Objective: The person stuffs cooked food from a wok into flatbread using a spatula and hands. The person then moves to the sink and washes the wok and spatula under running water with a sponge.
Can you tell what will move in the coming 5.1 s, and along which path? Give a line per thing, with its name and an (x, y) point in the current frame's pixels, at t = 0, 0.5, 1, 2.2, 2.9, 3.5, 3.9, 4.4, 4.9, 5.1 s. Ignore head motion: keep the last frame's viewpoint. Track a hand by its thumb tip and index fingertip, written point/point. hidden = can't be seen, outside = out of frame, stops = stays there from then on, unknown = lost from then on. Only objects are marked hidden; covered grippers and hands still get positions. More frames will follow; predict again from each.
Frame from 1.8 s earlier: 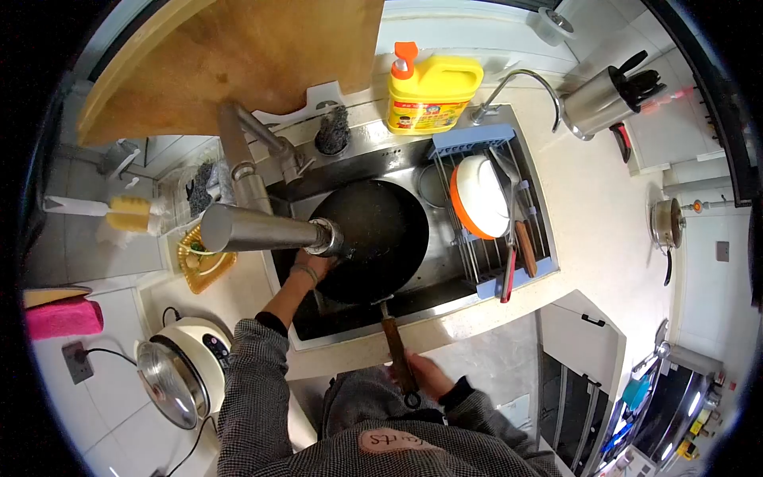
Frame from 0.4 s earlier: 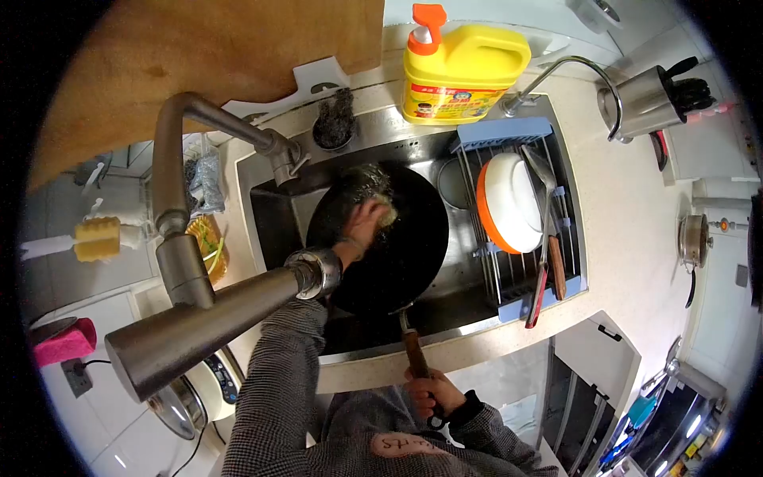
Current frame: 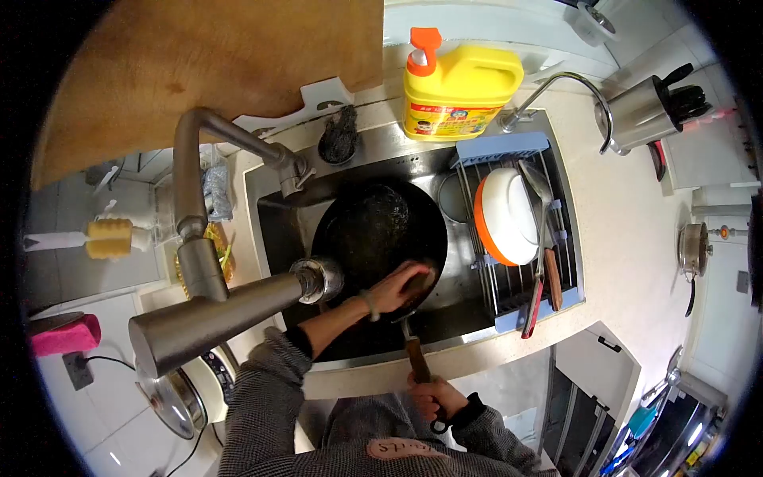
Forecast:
black wok with wooden handle: (379, 247) (381, 248) (382, 246) (429, 257) (356, 280) (365, 273) (367, 270) (369, 264) (369, 255) (371, 250)
yellow-green dish sponge: (417, 283) (338, 215) (435, 260) hidden hidden hidden hidden (345, 305) (418, 246) (385, 306)
left hand: (409, 287)/(424, 270) (340, 234)/(353, 218) (430, 275)/(437, 254) (346, 286)/(341, 265) (345, 247)/(344, 235) (357, 290)/(366, 278) (353, 282)/(360, 272) (340, 311)/(343, 305) (422, 260)/(425, 241) (373, 312)/(385, 291)
right hand: (413, 389)/(410, 383) (417, 389)/(416, 383) (417, 387)/(417, 384) (452, 437)/(464, 425) (407, 408)/(404, 404) (405, 404)/(410, 403) (403, 403)/(408, 400) (408, 396)/(410, 397) (399, 397)/(407, 396) (405, 389)/(411, 390)

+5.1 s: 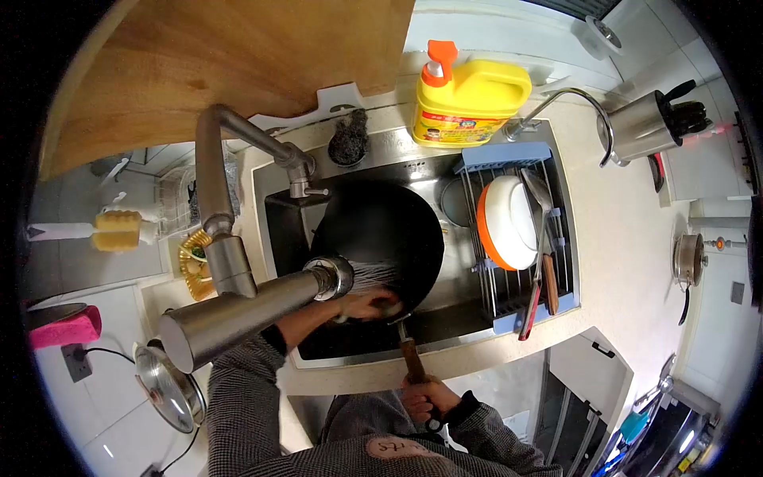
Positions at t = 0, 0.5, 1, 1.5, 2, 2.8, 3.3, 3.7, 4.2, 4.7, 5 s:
black wok with wooden handle: (377, 250) (376, 252) (374, 251) (376, 257) (442, 265) (438, 274) (404, 298) (393, 260) (422, 261) (389, 263) (374, 285)
yellow-green dish sponge: (386, 305) (404, 270) (398, 203) (388, 240) (377, 278) hidden hidden hidden hidden hidden hidden
left hand: (375, 311)/(386, 290) (350, 285)/(351, 268) (401, 212)/(392, 194) (352, 288)/(351, 277) (358, 255)/(380, 251) (375, 269)/(364, 257) (333, 285)/(321, 260) (300, 298)/(292, 265) (340, 269)/(339, 260) (307, 237)/(310, 227) (320, 204)/(328, 205)
right hand: (406, 386)/(412, 387) (409, 382)/(412, 392) (403, 390)/(404, 388) (415, 397)/(417, 397) (470, 446)/(482, 436) (471, 455)/(482, 441) (462, 449)/(462, 444) (435, 418)/(439, 412) (461, 423)/(468, 416) (481, 388)/(490, 372) (464, 384)/(479, 369)

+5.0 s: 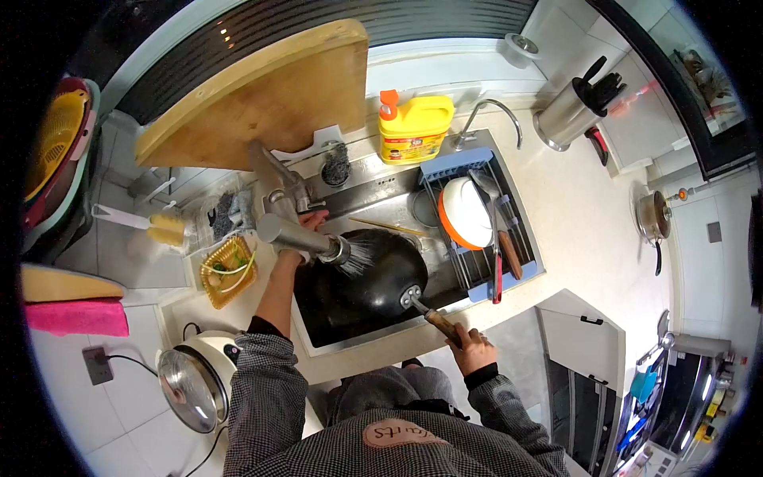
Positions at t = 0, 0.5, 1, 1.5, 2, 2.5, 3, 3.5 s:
black wok with wooden handle: (367, 278) (364, 268) (379, 252) stops
blue plastic water scoop: (644, 384) (644, 384) (644, 384) (644, 384) (644, 384) (644, 384) (644, 384) (645, 365)
left hand: (320, 213)/(325, 215) (320, 194)/(335, 191) (321, 267)/(323, 258) (434, 272)/(446, 279) (474, 249)/(466, 231) (486, 219)/(487, 195) (619, 250)/(618, 238) (576, 278)/(574, 269)
right hand: (451, 343)/(461, 327) (448, 342)/(458, 325) (488, 372)/(494, 362) (510, 387)/(513, 379) (522, 413)/(524, 407) (543, 415)/(544, 410) (644, 404)/(646, 406) (651, 378)/(648, 376)

